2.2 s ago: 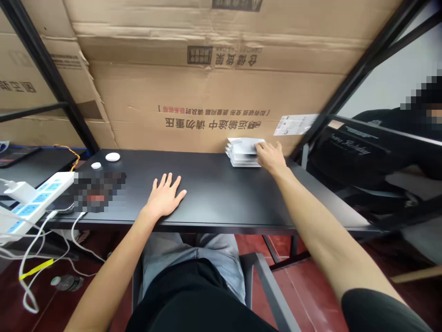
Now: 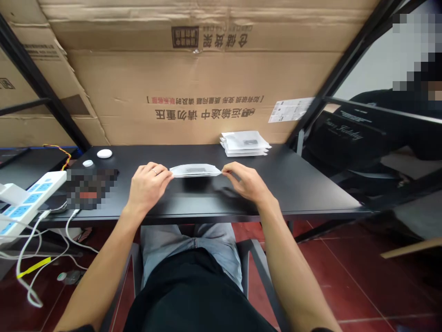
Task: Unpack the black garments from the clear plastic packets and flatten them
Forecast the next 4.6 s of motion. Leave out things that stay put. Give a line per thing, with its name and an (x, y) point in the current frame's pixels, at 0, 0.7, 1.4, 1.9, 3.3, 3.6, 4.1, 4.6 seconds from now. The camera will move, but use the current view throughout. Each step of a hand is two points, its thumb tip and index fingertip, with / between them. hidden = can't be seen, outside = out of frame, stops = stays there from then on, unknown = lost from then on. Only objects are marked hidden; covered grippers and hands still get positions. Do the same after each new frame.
translucent plastic packet: (195, 171) (190, 176) (197, 172) (190, 174) (164, 160) stops
black garment: hidden (195, 182) (193, 184) (190, 201) (192, 233) (208, 222) (223, 210) (188, 178)
left hand: (171, 174)/(170, 176) (176, 174)/(175, 177) (182, 183)/(183, 181) (166, 177)/(168, 180) (183, 186)/(185, 176) (189, 185)/(186, 171) (217, 223)/(224, 210) (157, 167)/(159, 162)
right hand: (225, 173)/(222, 174) (216, 179)/(209, 177) (199, 188)/(190, 180) (208, 203)/(198, 207) (197, 202)/(200, 200) (224, 176)/(223, 177) (239, 175)/(236, 173) (227, 177)/(219, 163)

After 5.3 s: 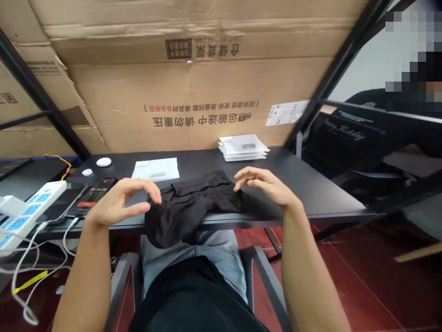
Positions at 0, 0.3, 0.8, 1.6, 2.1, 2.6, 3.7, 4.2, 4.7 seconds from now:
translucent plastic packet: (244, 145) (244, 145) (244, 145) (244, 145) (244, 145) (234, 143) (189, 177) (186, 178) (182, 177)
black garment: (193, 205) (191, 206) (196, 195) (185, 191) stops
left hand: (155, 202)/(156, 201) (184, 209)/(185, 194) (177, 202)/(189, 192) (164, 176)/(160, 170) (189, 182)/(184, 167) (185, 187)/(182, 174) (176, 185)/(178, 188) (192, 194)/(195, 188) (208, 189)/(208, 194)
right hand: (242, 180)/(236, 177) (221, 201)/(218, 193) (218, 187)/(214, 174) (198, 194)/(195, 178) (198, 182)/(199, 168) (240, 152)/(239, 138) (216, 185)/(204, 182) (217, 184)/(212, 189) (215, 189)/(208, 193)

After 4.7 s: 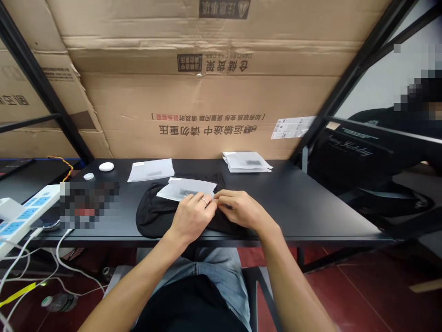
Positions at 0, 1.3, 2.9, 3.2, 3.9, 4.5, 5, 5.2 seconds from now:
translucent plastic packet: (187, 189) (201, 193) (168, 160) (151, 167) (152, 172) stops
black garment: hidden hidden (195, 198) (200, 202) (203, 188) (197, 193) (191, 193) (185, 193)
left hand: (213, 203)/(212, 209) (179, 200)/(178, 199) (141, 157)/(141, 158) (135, 165)/(130, 163) (182, 181)/(181, 179) (193, 208)/(186, 190) (162, 192)/(160, 189) (148, 189)/(144, 176)
right hand: (220, 203)/(213, 207) (229, 199)/(229, 202) (210, 201)/(195, 202) (225, 204)/(208, 203) (231, 193)/(216, 185) (230, 196)/(220, 194) (229, 194)/(225, 197) (225, 193)/(224, 191)

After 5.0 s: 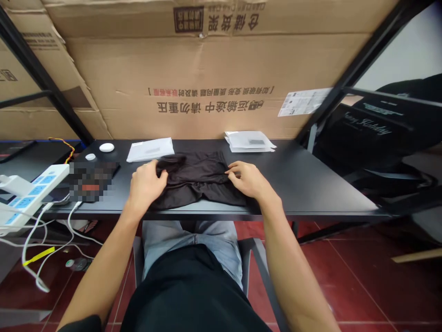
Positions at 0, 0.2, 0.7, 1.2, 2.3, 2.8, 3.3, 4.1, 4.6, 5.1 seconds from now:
translucent plastic packet: (250, 140) (250, 140) (250, 140) (250, 140) (250, 140) (250, 140) (250, 140) (246, 137) (196, 162) (198, 171)
black garment: (191, 171) (186, 171) (191, 172) (200, 187) (198, 181) (196, 183) (190, 190) stops
left hand: (163, 170)/(160, 168) (149, 167)/(144, 155) (151, 165)/(152, 165) (174, 205)/(181, 189) (176, 150)/(173, 145) (180, 182)/(173, 166) (180, 182)/(172, 166) (179, 181)/(172, 166) (180, 181)/(163, 155) (181, 180)/(182, 181)
right hand: (230, 172)/(225, 175) (225, 171)/(224, 170) (230, 166)/(227, 164) (243, 191)/(241, 188) (239, 150)/(235, 146) (208, 193)/(213, 169) (215, 194)/(213, 171) (258, 140)/(257, 142) (212, 165)/(206, 164) (230, 180)/(220, 177)

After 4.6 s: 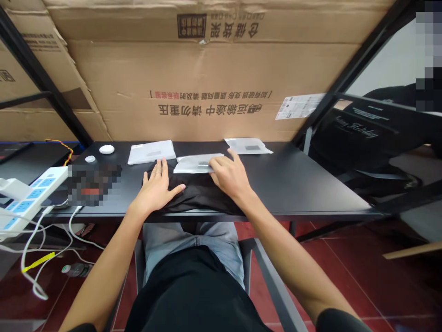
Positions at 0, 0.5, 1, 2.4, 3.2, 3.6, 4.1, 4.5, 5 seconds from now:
translucent plastic packet: (199, 163) (202, 172) (199, 172) (203, 176) (203, 173) (201, 176) (194, 168) (163, 133) (154, 148)
black garment: hidden hidden hidden hidden (198, 176) (200, 186) (197, 177) (214, 168) (226, 168)
left hand: (183, 183)/(165, 156) (184, 181)/(185, 183) (226, 186)/(227, 182) (180, 187)/(176, 182) (188, 171)/(186, 175) (183, 172)/(173, 179) (181, 168)/(174, 174) (142, 138)/(136, 139) (133, 150)/(128, 149)
right hand: (214, 167)/(208, 166) (232, 181)/(221, 178) (233, 182)/(229, 185) (232, 181)/(233, 185) (210, 184)/(196, 182) (209, 186)/(196, 175) (210, 177)/(195, 173) (232, 173)/(226, 165) (241, 166)/(231, 161)

